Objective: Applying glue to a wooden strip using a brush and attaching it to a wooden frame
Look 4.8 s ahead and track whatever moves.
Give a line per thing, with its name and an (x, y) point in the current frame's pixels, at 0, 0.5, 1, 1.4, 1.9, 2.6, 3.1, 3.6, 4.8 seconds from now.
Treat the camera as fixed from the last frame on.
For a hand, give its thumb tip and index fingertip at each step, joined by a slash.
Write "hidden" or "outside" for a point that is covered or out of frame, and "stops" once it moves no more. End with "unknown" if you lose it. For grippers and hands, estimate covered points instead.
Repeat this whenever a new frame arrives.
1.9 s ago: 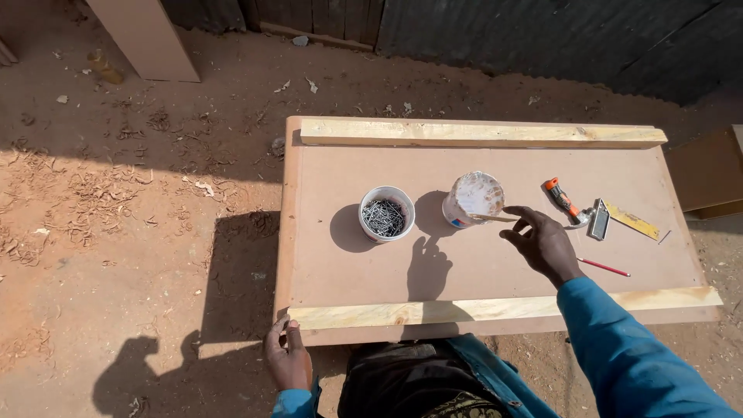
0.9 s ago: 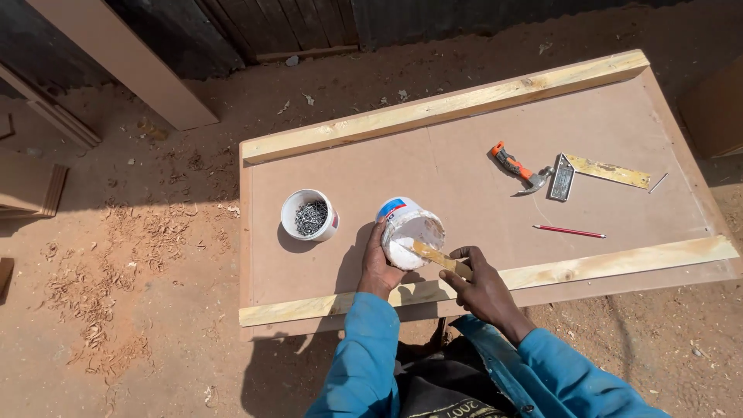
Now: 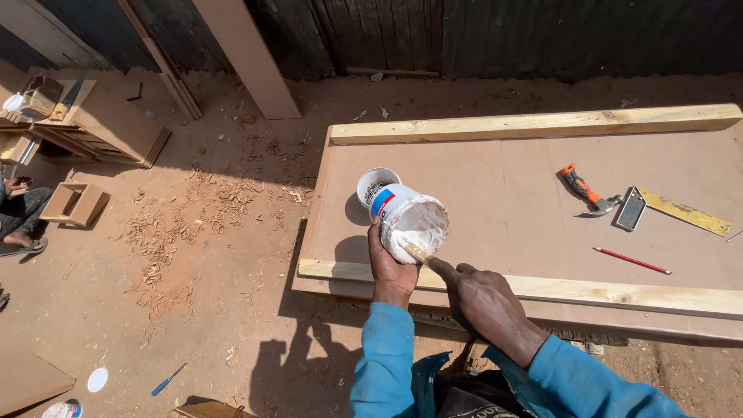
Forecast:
long pale wooden strip: (525, 288) (525, 288) (525, 288) (525, 288) (525, 288) (525, 288) (525, 288) (525, 288) (486, 300)
white glue tub with blue and red label: (409, 222) (319, 270) (305, 276) (350, 281) (458, 264) (485, 263) (497, 271) (440, 236) (458, 244)
flat wooden glue spreading stick: (423, 257) (359, 307) (356, 290) (389, 294) (479, 274) (532, 270) (480, 263) (442, 258) (497, 252)
left hand: (375, 220)/(395, 208) (297, 270)/(320, 250) (283, 274)/(310, 248) (327, 273)/(350, 254) (415, 255)/(431, 245) (440, 259)/(453, 243) (445, 255)/(449, 248) (408, 231)/(427, 227) (451, 308)/(433, 282)
right hand: (461, 290)/(433, 257) (396, 331)/(373, 304) (401, 316)/(371, 286) (432, 323)/(391, 293) (515, 296)/(483, 280) (569, 283)/(553, 271) unknown

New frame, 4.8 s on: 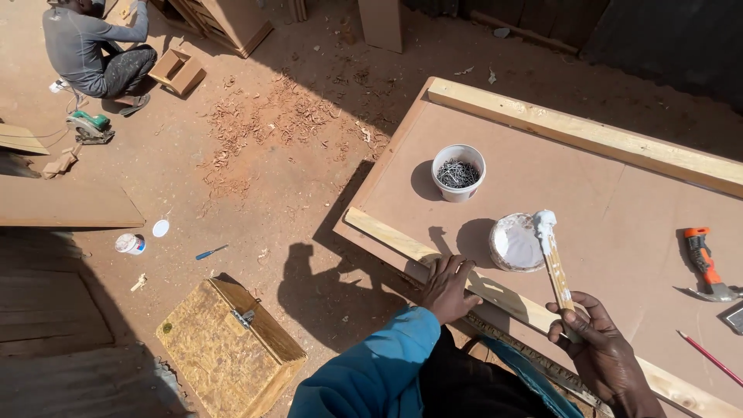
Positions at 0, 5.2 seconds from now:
long pale wooden strip: (517, 307) (542, 314)
flat wooden glue spreading stick: (556, 269) outside
left hand: (479, 301)/(473, 268) (384, 256)/(389, 274)
right hand: (567, 317)/(567, 297) outside

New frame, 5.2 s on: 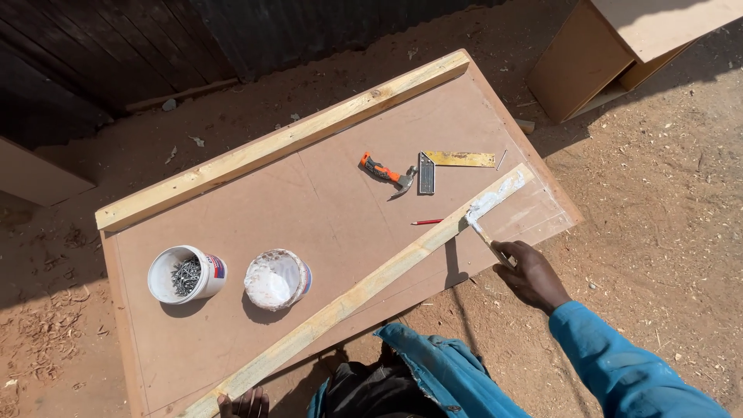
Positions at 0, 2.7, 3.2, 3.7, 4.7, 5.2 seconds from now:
long pale wooden strip: (363, 291) hidden hidden (357, 298) (346, 302) (350, 301)
flat wooden glue spreading stick: (488, 239) (506, 202) (531, 176) (516, 209) (424, 277) (424, 268)
right hand: (496, 266)/(494, 246) (520, 227)/(515, 212) (529, 198)/(541, 184) (523, 236)/(524, 218) (437, 304)/(436, 284) (438, 293)/(435, 273)

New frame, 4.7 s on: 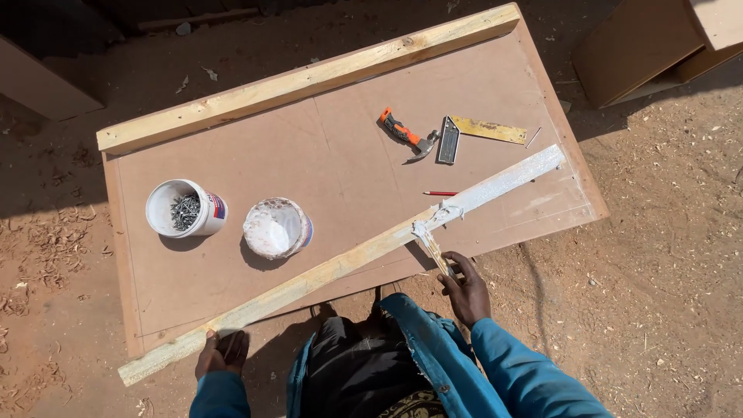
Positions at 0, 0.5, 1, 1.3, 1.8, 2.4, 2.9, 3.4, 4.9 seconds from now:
long pale wooden strip: (348, 262) (346, 266) (350, 264) (341, 264) (325, 282) (306, 305) (300, 309) (294, 311) (299, 320)
flat wooden glue spreading stick: (433, 250) (436, 240) (410, 263) (405, 274) (386, 276) (377, 289) (345, 304) (354, 291) (322, 316)
left hand: (210, 334)/(222, 336) (214, 336)/(223, 333) (216, 336)/(223, 334) (215, 334)/(228, 335) (217, 333)/(228, 335) (217, 333)/(234, 337) (220, 331)/(237, 336) (217, 332)/(233, 335) (274, 383)/(267, 391)
right hand: (442, 278)/(444, 259) (446, 268)/(445, 247) (415, 287)/(419, 266) (420, 302)/(419, 279) (391, 301)/(394, 278) (380, 314)/(384, 291) (356, 329)/(357, 305) (356, 323)/(363, 299) (330, 350)/(331, 326)

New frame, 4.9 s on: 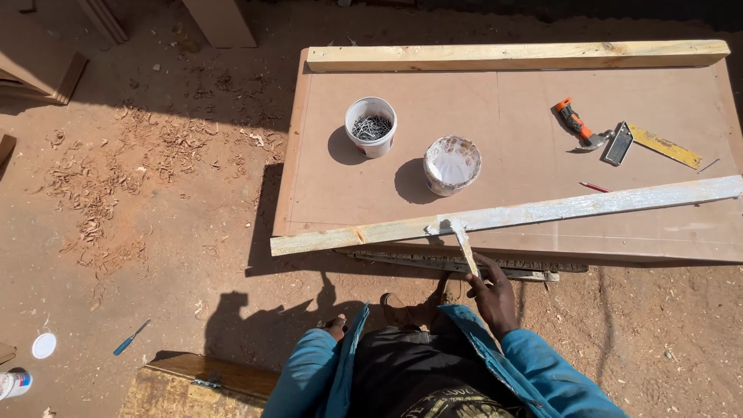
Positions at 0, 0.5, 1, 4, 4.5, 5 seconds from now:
long pale wooden strip: (511, 216) (511, 216) (511, 215) (579, 172) stops
white glue tub with blue and red label: (452, 166) (452, 166) (452, 166) (431, 110) (419, 133) (427, 140)
flat wooden glue spreading stick: (466, 248) (408, 252) (449, 238) (464, 151) (481, 121) (450, 131)
left hand: (343, 321)/(330, 328) (311, 302)/(314, 302) (296, 234)/(283, 242) (391, 108)/(395, 95) (398, 130)/(425, 120) (402, 126)/(428, 127)
right hand: (467, 279)/(468, 261) (415, 274)/(416, 256) (452, 266)/(458, 245) (484, 163)/(474, 147) (517, 134)/(498, 115) (484, 153)/(471, 165)

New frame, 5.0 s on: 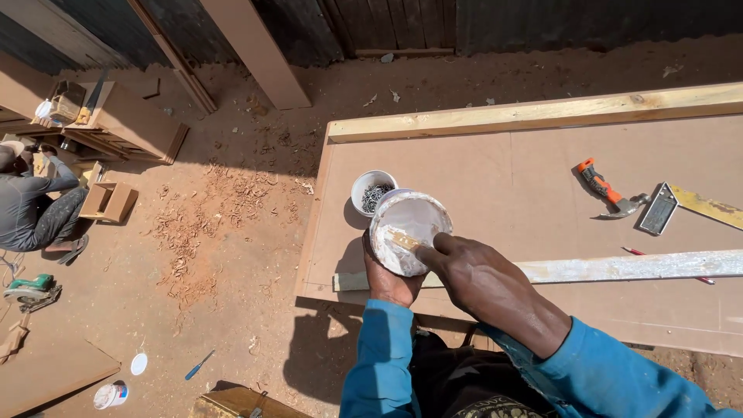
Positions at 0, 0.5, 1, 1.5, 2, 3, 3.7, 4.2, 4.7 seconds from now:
long pale wooden strip: (563, 271) (563, 271) (563, 271) (563, 271) (563, 271) (563, 271) (563, 271) (510, 261) (500, 267)
white glue tub with blue and red label: (410, 231) (417, 228) (404, 230) (386, 235) (386, 235) (432, 222) (417, 229) stops
flat wooden glue spreading stick: (406, 240) (419, 230) (438, 220) (416, 256) (403, 270) (470, 261) (535, 298) (480, 313) (522, 295)
left hand: (382, 221)/(414, 216) (373, 215)/(404, 210) (363, 217)/(382, 207) (343, 230)/(361, 217) (339, 236)/(364, 221) (399, 211)/(424, 209) (365, 245)/(383, 258) (342, 292)/(344, 277) (338, 300)/(334, 276)
right hand: (437, 265)/(430, 272) (454, 257)/(434, 248) (469, 243)/(447, 228) (442, 273)/(432, 259) (422, 283)/(413, 277) (490, 291)/(474, 273) (529, 327)/(541, 316) (484, 345)/(492, 334) (521, 324)/(527, 311)

